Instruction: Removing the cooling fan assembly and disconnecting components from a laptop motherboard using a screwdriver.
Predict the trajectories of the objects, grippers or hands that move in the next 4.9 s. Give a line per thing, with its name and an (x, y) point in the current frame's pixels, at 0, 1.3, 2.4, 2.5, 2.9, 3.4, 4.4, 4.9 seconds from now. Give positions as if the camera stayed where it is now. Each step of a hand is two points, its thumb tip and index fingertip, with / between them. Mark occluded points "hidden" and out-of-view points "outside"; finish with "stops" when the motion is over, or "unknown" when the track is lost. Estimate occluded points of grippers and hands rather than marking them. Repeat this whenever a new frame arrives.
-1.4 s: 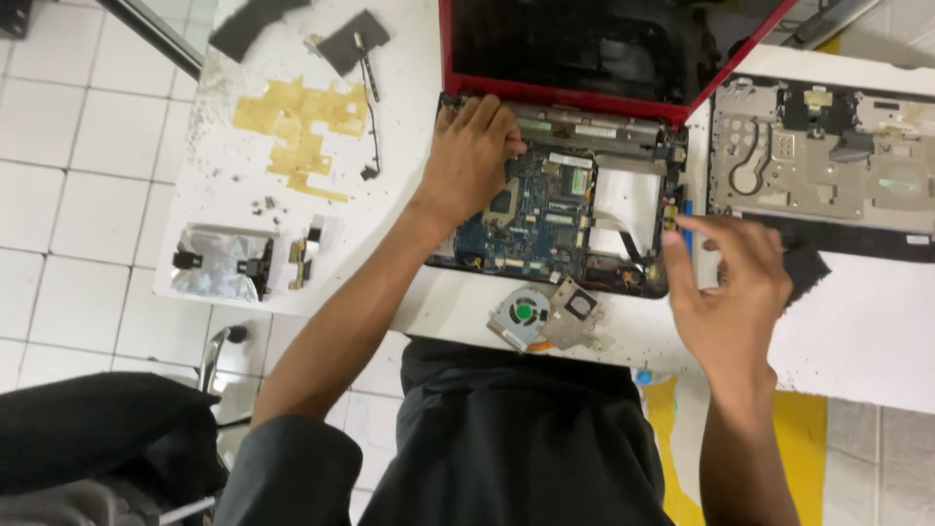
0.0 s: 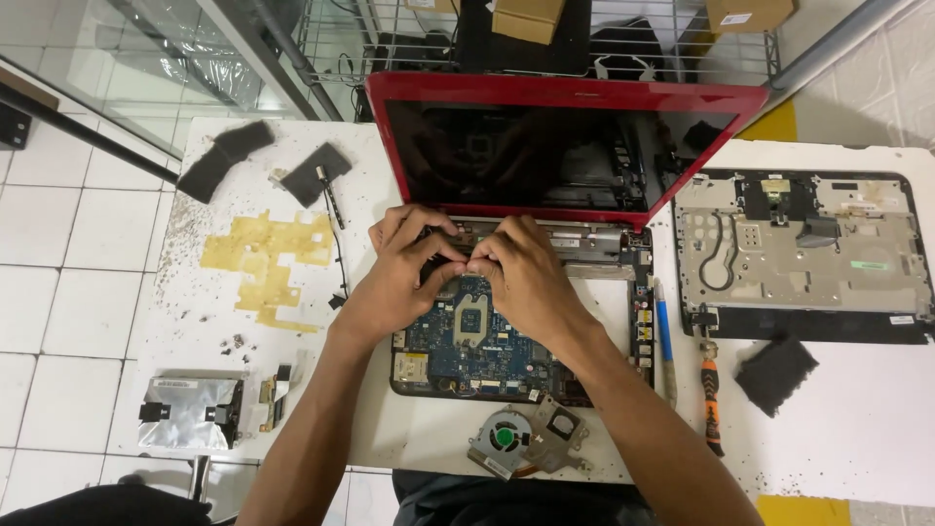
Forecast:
left hand: (465, 265)/(457, 261) (464, 268)/(463, 256) (462, 269)/(469, 243) (461, 269)/(467, 251) (459, 269)/(463, 253) (459, 268)/(452, 260) (460, 272)/(448, 267) (459, 270)/(447, 267)

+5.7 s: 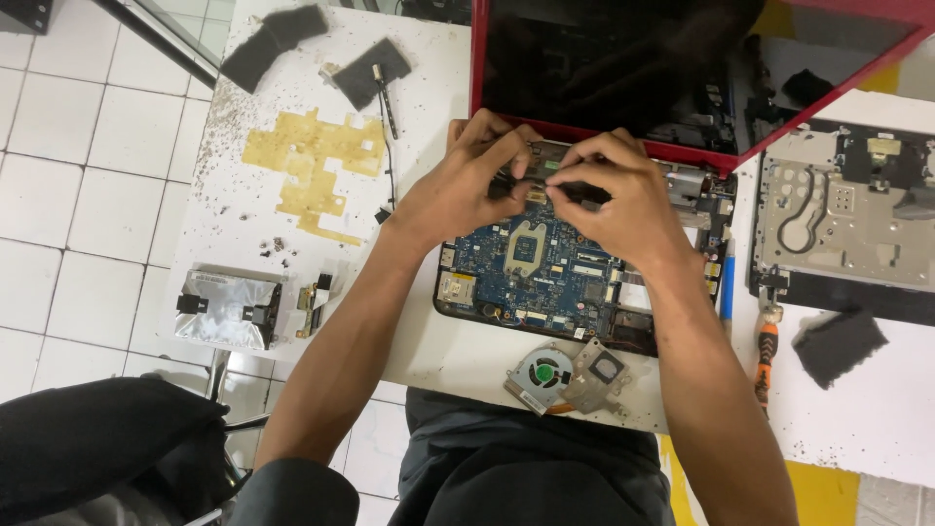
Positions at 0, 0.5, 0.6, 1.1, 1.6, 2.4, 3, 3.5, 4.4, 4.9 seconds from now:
black cable with white label and jack: hidden hidden hidden hidden (602, 209) (602, 209) (602, 209) (590, 209) (581, 210) (583, 207)
left hand: (527, 186)/(519, 175) (537, 196)/(535, 183) (541, 190)/(535, 182) (544, 184)/(542, 172) (556, 181)/(558, 180) (561, 172)/(557, 171) (564, 196)/(562, 183) (577, 209)/(572, 197) (577, 208)/(575, 206) (578, 212)/(577, 207)
right hand: (553, 187)/(557, 186) (556, 179)/(563, 183) (559, 179)/(563, 183) (559, 175)/(561, 170) (652, 170)/(636, 165) (632, 191)/(629, 190) (624, 201)/(621, 194) (602, 220)/(607, 212) (581, 219)/(591, 212) (583, 205)/(596, 212)

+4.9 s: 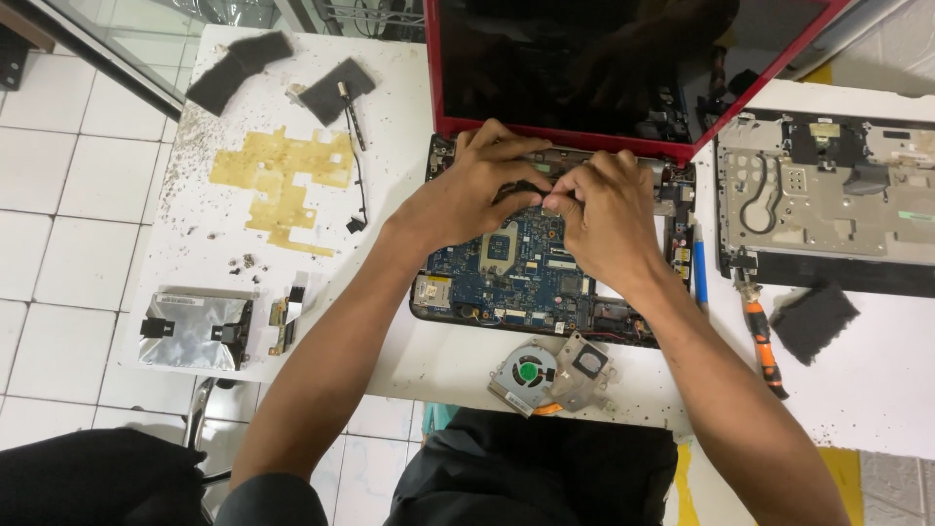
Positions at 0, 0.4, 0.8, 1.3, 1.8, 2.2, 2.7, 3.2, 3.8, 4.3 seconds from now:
black cable with white label and jack: (549, 200) (564, 200) (555, 198) (554, 198) (553, 198) (553, 195) (562, 196) (586, 191) (628, 213) (642, 177)
left hand: (542, 199)/(541, 195) (544, 203)/(539, 200) (541, 198)/(537, 199) (536, 196)/(533, 201) (537, 197)/(532, 203) (538, 191)/(529, 200) (548, 186)/(552, 185) (562, 188)/(562, 183) (583, 218)/(628, 204) (573, 211)/(606, 200)
right hand: (548, 195)/(561, 202) (581, 190)/(580, 186) (563, 205)/(566, 193) (556, 206)/(561, 192) (556, 199)/(566, 194) (561, 196)/(565, 194) (577, 200)/(574, 193) (610, 273)/(615, 275) (627, 246)/(629, 256) (617, 191)/(635, 167)

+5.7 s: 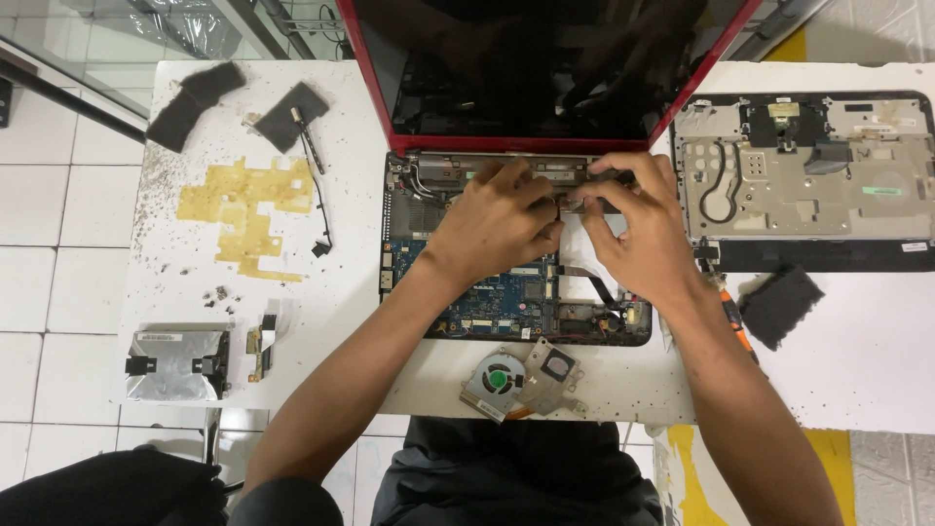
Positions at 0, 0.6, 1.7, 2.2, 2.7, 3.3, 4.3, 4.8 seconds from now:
black cable with white label and jack: (587, 187) (576, 196) (555, 188) (554, 190) (566, 191) (573, 194) (592, 189) (593, 182)
left hand: (561, 218)/(547, 220) (541, 214)/(538, 214) (536, 221)/(532, 220) (533, 224)/(532, 220) (545, 215)/(545, 207) (541, 200)/(545, 198) (554, 223)/(553, 218) (534, 214)/(557, 224)
right hand: (590, 195)/(579, 199) (584, 206)/(576, 206) (543, 217)/(553, 222) (541, 214)/(551, 226) (564, 210)/(566, 208) (569, 214)/(562, 212) (581, 210)/(581, 210) (586, 209)/(577, 208)

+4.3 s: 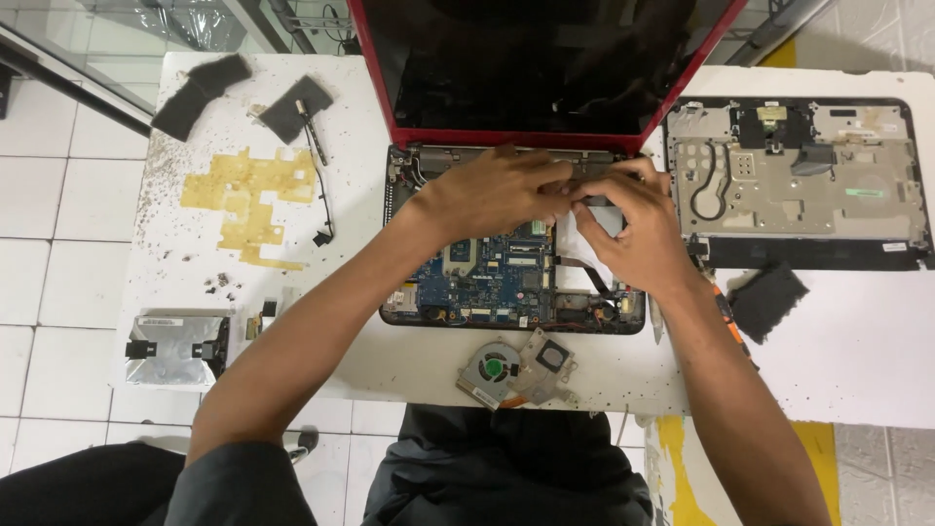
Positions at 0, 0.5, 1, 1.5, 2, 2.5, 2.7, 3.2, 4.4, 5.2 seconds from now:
black cable with white label and jack: (587, 178) (589, 173) (593, 171) (589, 180) (587, 172) (581, 173) (578, 173) (581, 177) (551, 183) (548, 189)
left hand: (550, 211)/(550, 206) (532, 204)/(554, 213) (537, 196)/(563, 204) (510, 220)/(560, 198) (512, 224)/(559, 187) (504, 214)/(544, 194) (505, 212)/(550, 187) (509, 207)/(557, 185) (525, 180)/(532, 189) (398, 318)/(395, 290)
right hand: (577, 198)/(577, 198) (582, 198)/(573, 196) (584, 197)/(570, 192) (560, 232)/(557, 224) (545, 230)/(554, 229) (540, 229)/(557, 226) (546, 234)/(555, 232) (561, 232)/(543, 225) (569, 202)/(545, 205) (565, 207)/(550, 202)

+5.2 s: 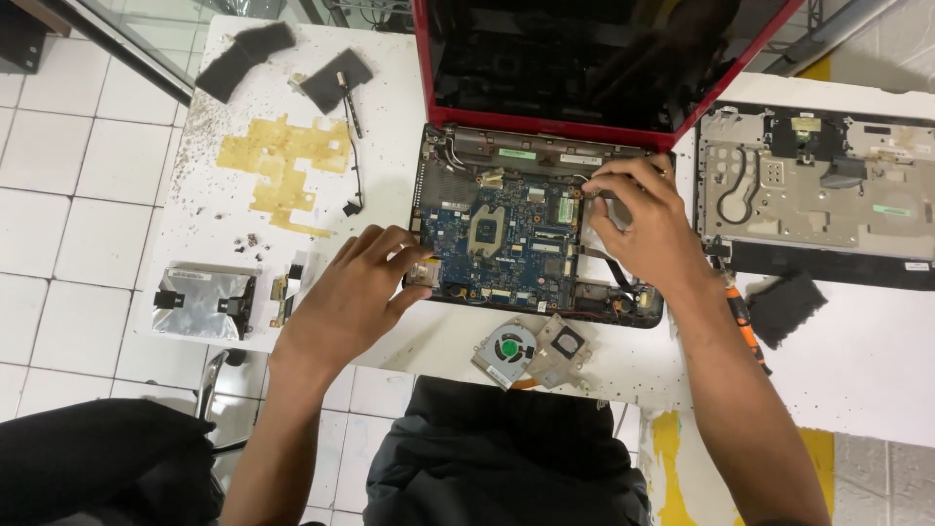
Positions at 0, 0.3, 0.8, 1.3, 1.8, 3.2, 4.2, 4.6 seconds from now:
left hand: (429, 291)/(427, 264) (428, 287)/(427, 269) (433, 298)/(438, 232) (429, 304)/(453, 220) (437, 293)/(455, 221) (422, 292)/(461, 210) (425, 290)/(452, 217) (410, 299)/(448, 218)

